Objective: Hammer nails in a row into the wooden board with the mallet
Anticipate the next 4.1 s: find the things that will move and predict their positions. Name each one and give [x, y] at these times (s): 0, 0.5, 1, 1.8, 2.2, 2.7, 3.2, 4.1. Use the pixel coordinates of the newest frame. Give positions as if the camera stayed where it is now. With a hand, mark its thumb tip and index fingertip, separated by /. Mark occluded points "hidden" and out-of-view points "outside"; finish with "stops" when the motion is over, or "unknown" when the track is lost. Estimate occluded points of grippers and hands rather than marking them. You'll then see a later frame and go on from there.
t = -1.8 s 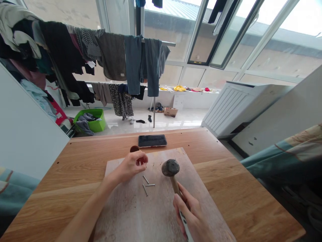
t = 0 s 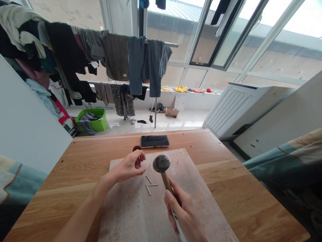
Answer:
rubber mallet with wooden handle: [167, 182] [172, 188] [172, 188] [153, 180] [164, 182] [178, 183] [179, 183] [146, 182]
silver nail: [148, 179] [140, 170] [142, 166] [140, 165] [143, 168] stops
silver nail: [153, 185] [153, 185] [153, 185] [153, 185] [153, 185] [144, 175] [136, 167] [133, 167]
left hand: [145, 170]/[146, 163] [141, 170]/[140, 174] [142, 167]/[141, 174] [140, 168]/[144, 161] [142, 174]/[139, 168] [158, 190]/[162, 193] [136, 167]/[140, 168] [135, 169]/[139, 165]
right hand: [165, 188]/[160, 179] [171, 195]/[165, 185] [170, 196]/[165, 186] [151, 187]/[146, 178] [162, 189]/[156, 179] [175, 188]/[170, 183] [175, 188]/[170, 182] [141, 190]/[138, 182]

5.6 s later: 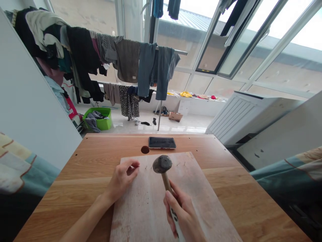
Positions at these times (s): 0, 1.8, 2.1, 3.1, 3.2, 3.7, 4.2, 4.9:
rubber mallet with wooden handle: [167, 184] [181, 201] stops
pale wooden board: [168, 200] [165, 200] [210, 203] [161, 198] stops
right hand: [166, 188]/[158, 181] [220, 222]/[216, 210] [259, 216]/[254, 204] [217, 194]/[212, 188] [195, 170]/[190, 165] [177, 163]/[171, 164] [167, 161]/[164, 166] [193, 172]/[187, 166]

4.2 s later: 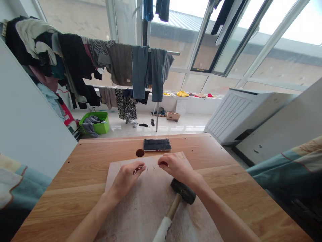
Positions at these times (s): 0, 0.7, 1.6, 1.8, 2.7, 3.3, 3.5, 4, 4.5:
rubber mallet with wooden handle: [176, 205] [176, 205] [176, 205] [176, 205] [192, 211] [206, 196] stops
pale wooden board: [155, 201] [155, 201] [93, 222] [113, 218] [166, 204] stops
left hand: [145, 168]/[147, 167] [111, 202]/[114, 189] [11, 232]/[20, 221] [54, 227]/[59, 210] [147, 169]/[148, 172] [174, 166]/[174, 171] [179, 165]/[181, 170] [180, 165]/[182, 169] [185, 166]/[189, 168]
right hand: [160, 164]/[158, 169] [186, 173]/[181, 167] [154, 209]/[144, 196] [171, 209]/[161, 196] [185, 217]/[185, 219] [205, 202]/[203, 182] stops

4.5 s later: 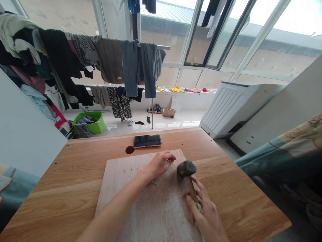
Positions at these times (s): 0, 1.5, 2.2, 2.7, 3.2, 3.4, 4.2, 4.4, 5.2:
rubber mallet with wooden handle: [191, 187] hidden [192, 179] [190, 180] [190, 181] [190, 181] [190, 180] [185, 176] [186, 184]
left hand: [173, 160]/[177, 162] [173, 163]/[178, 156] [174, 165]/[177, 156] [157, 185]/[161, 187] [164, 159]/[167, 159] [165, 161]/[168, 161] [165, 162]/[168, 162] [165, 163]/[168, 156] [152, 180]/[158, 176]

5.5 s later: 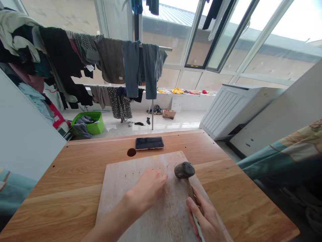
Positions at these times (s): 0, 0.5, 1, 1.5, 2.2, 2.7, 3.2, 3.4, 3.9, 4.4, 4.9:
rubber mallet with wooden handle: [190, 189] [189, 188] [188, 189] [181, 182] [180, 188] [179, 189] [178, 189] [178, 189] [164, 181] [171, 191] [169, 189]
left hand: [156, 187]/[163, 189] [158, 167]/[163, 168] [157, 169]/[163, 169] [160, 167]/[164, 161] [156, 183]/[158, 176] [153, 172]/[157, 170] [153, 167]/[153, 169] [153, 169]/[155, 167] [152, 170]/[156, 161] [142, 178]/[145, 180] [144, 168]/[146, 168]
right hand: [187, 198]/[182, 185] [188, 198]/[185, 186] [186, 197]/[182, 187] [179, 189]/[174, 178] [178, 196]/[175, 186] [179, 199]/[175, 188] [179, 200]/[176, 188] [178, 200]/[176, 187] [162, 187]/[161, 176] [171, 203]/[170, 189] [169, 199]/[166, 187]

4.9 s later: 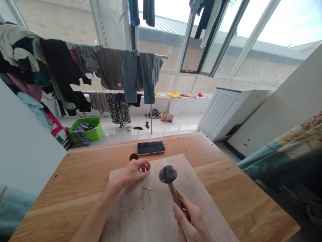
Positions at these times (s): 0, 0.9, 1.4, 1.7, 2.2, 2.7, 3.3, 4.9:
rubber mallet with wooden handle: [174, 193] [161, 188] [170, 195] [171, 194] [171, 195] [171, 195] [156, 189] hidden
left hand: [148, 173]/[149, 172] [147, 176]/[152, 170] [141, 190]/[143, 186] [139, 188]/[141, 188] [136, 183]/[142, 180] [142, 177]/[144, 177] [143, 178]/[144, 175] [135, 177]/[137, 176]
right hand: [174, 203]/[170, 191] [159, 195]/[156, 183] [170, 204]/[166, 192] [171, 203]/[167, 190] [170, 203]/[166, 191] [170, 203]/[166, 191] [154, 198]/[150, 184] unknown

